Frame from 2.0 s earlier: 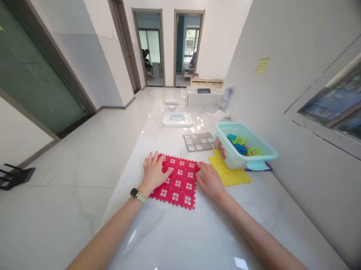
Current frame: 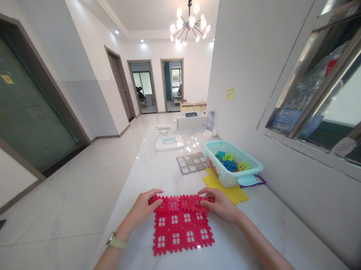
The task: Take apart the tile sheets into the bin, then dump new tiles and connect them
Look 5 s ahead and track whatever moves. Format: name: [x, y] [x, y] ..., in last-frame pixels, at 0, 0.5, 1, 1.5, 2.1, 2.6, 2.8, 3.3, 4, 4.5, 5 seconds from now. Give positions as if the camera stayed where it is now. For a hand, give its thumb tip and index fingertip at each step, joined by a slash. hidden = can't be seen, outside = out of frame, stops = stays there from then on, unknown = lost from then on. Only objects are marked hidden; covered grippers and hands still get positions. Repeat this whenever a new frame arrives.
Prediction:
red interlocking tile sheet: [182, 221] [183, 226] [182, 213] [183, 220] [186, 219] [184, 226] [180, 230] [183, 217] [182, 213] [182, 216] [183, 223]
left hand: [161, 199]/[163, 193] [162, 218]/[167, 202] [163, 207]/[170, 198] [167, 204]/[171, 197] [167, 208]/[175, 197] unknown
right hand: [201, 201]/[198, 195] [200, 211]/[194, 201] [199, 202]/[195, 190] [199, 205]/[194, 190] [202, 206]/[194, 198] [207, 210]/[191, 198] [202, 214]/[190, 198] [203, 203]/[200, 206] [201, 201]/[197, 194] [201, 208]/[195, 199] [197, 219]/[194, 204]

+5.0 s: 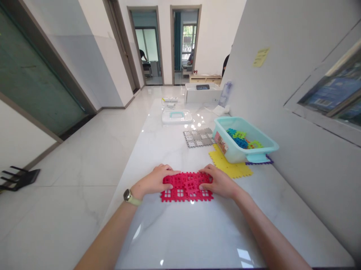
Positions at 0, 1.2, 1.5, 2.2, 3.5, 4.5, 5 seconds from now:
red interlocking tile sheet: [187, 186] [189, 170] [190, 170] [190, 170] [186, 176] [187, 173] [187, 172]
left hand: [172, 186]/[183, 174] [172, 172]/[182, 169] [174, 174]/[183, 171] [173, 173]/[184, 171] [176, 178]/[182, 166] [181, 178]/[180, 170] [179, 180]/[174, 173]
right hand: [200, 185]/[198, 173] [200, 171]/[197, 170] [201, 171]/[199, 172] [203, 172]/[202, 175] [197, 179]/[194, 164] [195, 178]/[192, 169] [198, 176]/[196, 168]

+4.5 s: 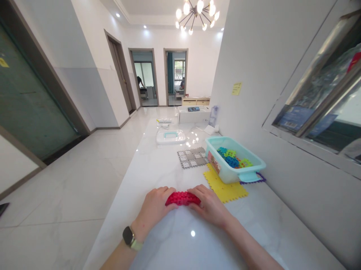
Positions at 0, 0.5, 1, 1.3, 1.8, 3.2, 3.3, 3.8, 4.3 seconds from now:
left hand: [176, 205]/[175, 196] [174, 207]/[169, 199] [174, 206]/[170, 200] [172, 206]/[168, 201] [171, 208]/[169, 202] [161, 206]/[161, 203] [161, 206]/[162, 203] [161, 207]/[164, 204] [160, 206]/[162, 202]
right hand: [191, 204]/[187, 193] [194, 201]/[191, 192] [194, 199]/[192, 192] [195, 195]/[200, 198] [201, 188]/[198, 185] [193, 200]/[193, 197] [193, 201]/[193, 196] [190, 203]/[191, 197] [193, 202]/[192, 199]

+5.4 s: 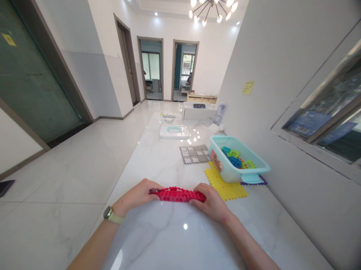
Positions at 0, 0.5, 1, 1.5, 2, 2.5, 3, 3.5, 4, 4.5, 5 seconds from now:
red interlocking tile sheet: [178, 195] [178, 195] [181, 196] [180, 196] [181, 202] [181, 203] [183, 200] [185, 196] [183, 197] [185, 197] [183, 201]
left hand: [160, 198]/[165, 200] [158, 187]/[160, 190] [176, 200]/[178, 193] [169, 199]/[170, 197] [169, 227]/[172, 202] [168, 220]/[175, 204] [173, 204]/[175, 200] [175, 199]/[178, 190] [174, 200]/[184, 195] [174, 198]/[177, 197] [178, 211]/[180, 205]

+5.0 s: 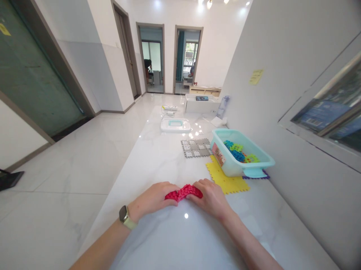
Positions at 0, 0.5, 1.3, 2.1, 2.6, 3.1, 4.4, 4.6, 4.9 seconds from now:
left hand: [178, 202]/[180, 196] [183, 211]/[179, 204] [174, 200]/[184, 194] [176, 199]/[186, 187] [172, 199]/[181, 195] [179, 203]/[181, 197] [178, 201]/[179, 198] [175, 199]/[175, 196] [175, 200]/[174, 196]
right hand: [187, 194]/[196, 194] [187, 197]/[190, 194] [189, 192]/[191, 189] [187, 201]/[192, 198] [187, 203]/[193, 200] [184, 206]/[190, 202] [188, 209]/[192, 200] [191, 204]/[196, 200] [190, 202]/[193, 199]

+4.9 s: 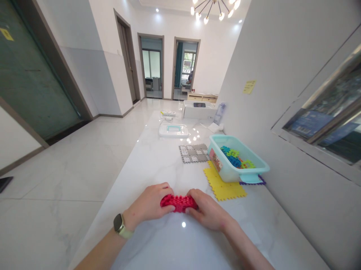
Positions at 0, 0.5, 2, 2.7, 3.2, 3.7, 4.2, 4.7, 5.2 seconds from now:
red interlocking tile sheet: [179, 202] [178, 202] [181, 208] [182, 212] [181, 210] [180, 206] [179, 205] [175, 206] [176, 206]
left hand: [173, 207]/[171, 203] [173, 193]/[172, 197] [183, 224]/[189, 206] [184, 233]/[192, 190] [184, 227]/[192, 190] [181, 223]/[186, 199] [185, 224]/[183, 184] [173, 187]/[174, 181] [177, 191]/[180, 180]
right hand: [188, 209]/[191, 205] [191, 208]/[187, 206] [190, 195]/[186, 194] [192, 215]/[179, 196] [195, 211]/[182, 191] [185, 215]/[181, 185] [174, 231]/[178, 181] [171, 240]/[177, 183] [173, 234]/[176, 183]

